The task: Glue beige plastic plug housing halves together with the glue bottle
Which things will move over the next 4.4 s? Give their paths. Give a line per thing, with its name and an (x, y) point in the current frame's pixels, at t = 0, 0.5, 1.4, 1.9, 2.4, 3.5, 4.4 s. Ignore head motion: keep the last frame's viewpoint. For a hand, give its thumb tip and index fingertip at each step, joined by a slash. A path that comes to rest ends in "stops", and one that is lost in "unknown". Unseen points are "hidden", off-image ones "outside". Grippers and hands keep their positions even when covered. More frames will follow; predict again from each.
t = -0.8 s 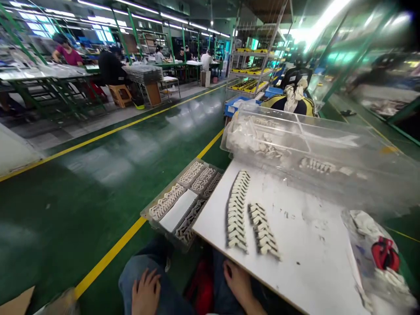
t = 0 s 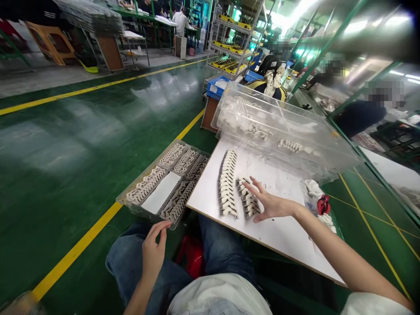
bunch of beige plug housings: (245, 189) (244, 187) (246, 190) (246, 190) hidden (157, 207) (156, 207)
left hand: (165, 227)/(171, 225) (153, 237)/(158, 235) (143, 245)/(148, 242) (142, 247)/(146, 244) (132, 259)/(141, 253) (121, 273)/(129, 268) (130, 260)/(137, 257)
right hand: (253, 222)/(243, 181) (241, 182)/(235, 178) (252, 200)/(237, 181) (253, 202)/(237, 181) unknown

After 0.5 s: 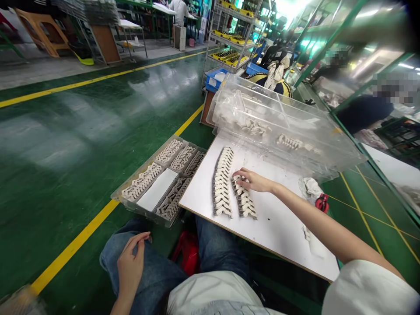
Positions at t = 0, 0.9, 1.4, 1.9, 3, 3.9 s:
bunch of beige plug housings: (240, 186) (242, 189) (242, 190) hidden (152, 204) (151, 204)
left hand: (144, 238)/(149, 235) (134, 244)/(140, 241) (133, 247)/(139, 243) (125, 258)/(134, 252) (114, 271)/(123, 266) (123, 259)/(130, 256)
right hand: (237, 182)/(231, 176) (247, 200)/(233, 180) (249, 202)/(233, 180) unknown

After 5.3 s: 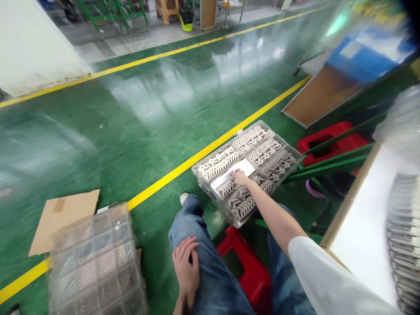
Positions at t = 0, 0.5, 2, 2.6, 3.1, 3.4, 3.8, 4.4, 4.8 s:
bunch of beige plug housings: (407, 267) (407, 267) (419, 300) outside (263, 193) (243, 177) stops
left hand: (191, 248)/(198, 246) (191, 247)/(198, 246) (200, 245)/(204, 243) (200, 246)/(205, 245) (193, 248)/(200, 246) stops
right hand: (230, 180)/(232, 175) (235, 193)/(231, 187) outside outside unknown

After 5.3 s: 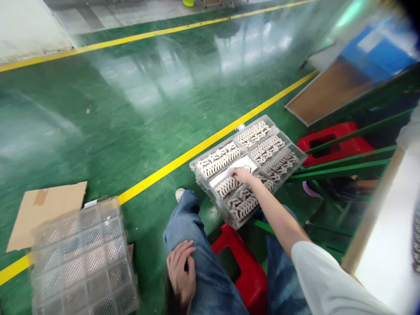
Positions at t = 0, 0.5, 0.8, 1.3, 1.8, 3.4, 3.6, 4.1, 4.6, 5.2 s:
bunch of beige plug housings: hidden hidden hidden hidden hidden outside outside outside (301, 202) (228, 174)
left hand: (187, 254)/(195, 251) (191, 252)/(199, 249) (221, 195)/(225, 190) (233, 183)/(231, 177) (236, 181)/(234, 175) (213, 247)/(210, 234) (213, 250)/(211, 237) (206, 254)/(209, 243) (201, 247)/(204, 241) (224, 172)/(220, 164)
right hand: (229, 177)/(229, 174) (231, 175)/(231, 171) (236, 176)/(237, 168) (242, 169)/(244, 166) (242, 167)/(244, 164) outside outside outside unknown

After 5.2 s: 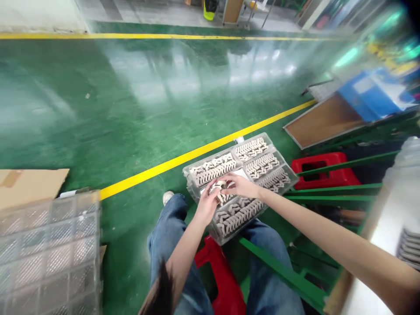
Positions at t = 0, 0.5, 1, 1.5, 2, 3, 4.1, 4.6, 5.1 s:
bunch of beige plug housings: (223, 189) (225, 189) (231, 188) (230, 190) (229, 190) (243, 210) (243, 210) hidden hidden
bunch of beige plug housings: hidden hidden hidden hidden hidden outside (337, 220) (213, 190) (210, 191)
left hand: (220, 186)/(216, 177) (223, 187)/(222, 175) (221, 187)/(220, 178) (218, 182)/(217, 175) (214, 180)/(215, 179) outside/(288, 284) (184, 285)/(192, 270) (175, 270)/(185, 261) (173, 268)/(184, 260)
right hand: (221, 194)/(216, 184) (225, 190)/(221, 182) (234, 176)/(236, 174) (243, 180)/(245, 177) (243, 180)/(245, 177) outside (391, 287)/(401, 253) (212, 193)/(213, 185) (211, 192)/(211, 185)

